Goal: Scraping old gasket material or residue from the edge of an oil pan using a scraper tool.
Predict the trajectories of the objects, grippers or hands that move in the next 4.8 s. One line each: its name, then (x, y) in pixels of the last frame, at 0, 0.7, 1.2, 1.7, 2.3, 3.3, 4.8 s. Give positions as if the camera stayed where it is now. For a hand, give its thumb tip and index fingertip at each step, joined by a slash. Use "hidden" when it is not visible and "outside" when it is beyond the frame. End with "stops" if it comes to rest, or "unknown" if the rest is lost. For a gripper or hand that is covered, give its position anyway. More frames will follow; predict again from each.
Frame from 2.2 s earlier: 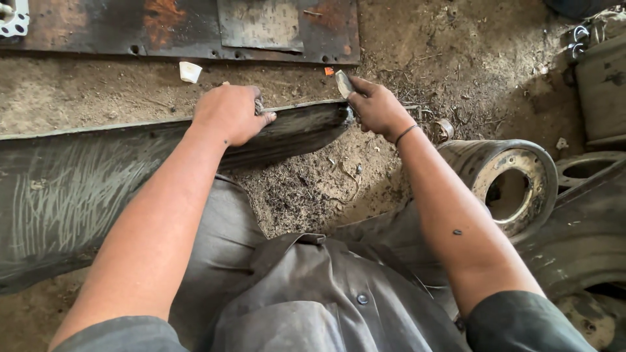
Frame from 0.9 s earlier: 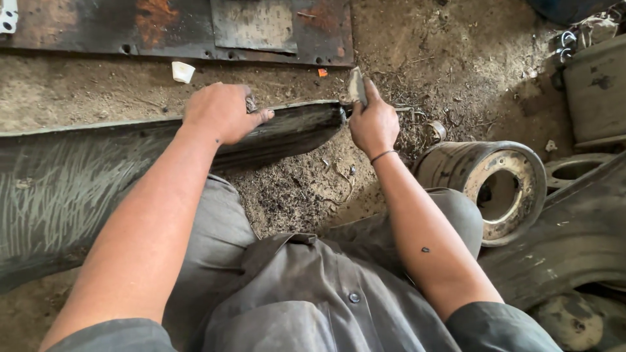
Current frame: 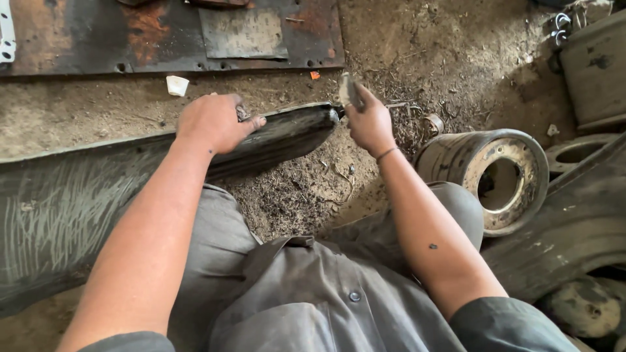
long dark metal oil pan: (119, 192) (119, 189) (118, 186) (120, 188) (122, 187) (130, 180) (141, 175)
left hand: (264, 124)/(238, 113) (266, 125)/(237, 118) (265, 124)/(236, 118) (266, 126)/(238, 117) (267, 127)/(239, 118) (269, 127)/(244, 114) (294, 123)/(270, 114)
right hand: (351, 107)/(356, 81) (357, 110)/(362, 81) (350, 108)/(352, 87) (346, 109)/(346, 92) (354, 106)/(358, 81) (361, 103)/(369, 86) (343, 110)/(352, 95)

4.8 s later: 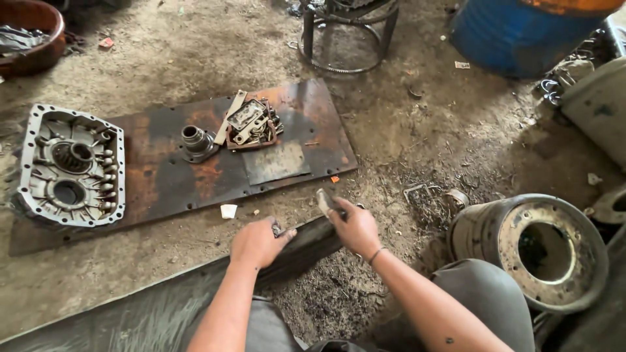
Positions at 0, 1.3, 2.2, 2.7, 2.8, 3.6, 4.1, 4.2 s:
long dark metal oil pan: (181, 313) (168, 331) (168, 322) stops
metal scraper blade: (328, 204) (347, 203) (332, 223) (334, 223) (334, 222) (336, 220) stops
left hand: (294, 233)/(274, 231) (304, 229)/(288, 218) (285, 228)/(271, 230) stops
right hand: (330, 212)/(335, 197) (348, 207)/(355, 205) (331, 236)/(340, 214) (334, 236)/(339, 213) (336, 231)/(343, 213) (335, 232)/(341, 215) (341, 225)/(347, 214) (338, 226)/(345, 216)

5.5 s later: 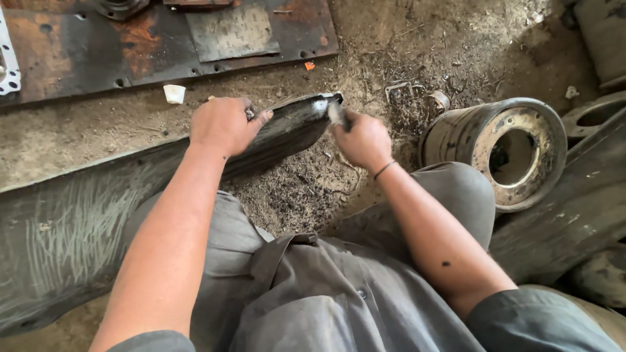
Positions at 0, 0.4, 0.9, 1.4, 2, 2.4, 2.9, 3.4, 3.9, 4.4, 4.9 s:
metal scraper blade: (337, 115) (325, 117) (333, 114) (326, 119) (324, 116) (324, 113) stops
right hand: (331, 124)/(338, 114) (328, 127)/(334, 117) (330, 125)/(338, 111) (322, 130)/(333, 115) (323, 133)/(332, 110) (326, 130)/(333, 106) (325, 130)/(333, 104) (316, 131)/(329, 108) (315, 133)/(330, 108) (311, 132)/(326, 121) (311, 130)/(319, 121)

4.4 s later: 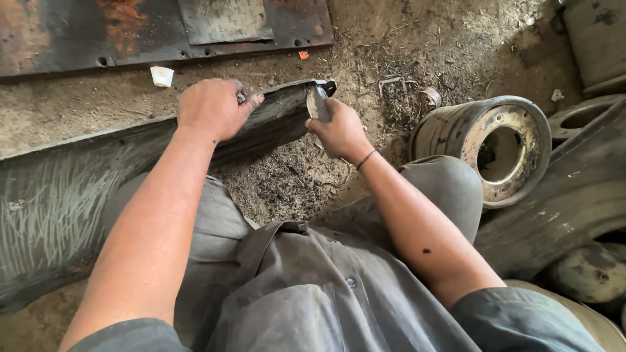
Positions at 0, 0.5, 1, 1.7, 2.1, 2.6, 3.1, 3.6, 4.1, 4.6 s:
long dark metal oil pan: (102, 180) (100, 179) (100, 177) (98, 175) (98, 179) (101, 178) (112, 176) (108, 179) (157, 169) (153, 167)
metal scraper blade: (318, 105) (316, 104) (318, 103) (317, 99) (305, 103) (317, 110) (263, 111) (286, 115) (366, 103) (362, 105)
left hand: (261, 100)/(239, 97) (261, 99)/(238, 98) (261, 98)/(237, 98) (259, 96)/(238, 93) (253, 86)/(236, 93) (245, 73)/(232, 88) (246, 66)/(236, 76) (249, 72)/(235, 73) (304, 91)/(285, 85) (331, 90)/(307, 84)
right hand: (307, 122)/(322, 112) (307, 120)/(316, 112) (309, 119)/(315, 110) (327, 119)/(329, 107) (305, 123)/(307, 112) (314, 125)/(320, 116) (272, 134)/(276, 121) (289, 119)/(295, 113) (366, 113)/(366, 121) (367, 120)/(364, 121)

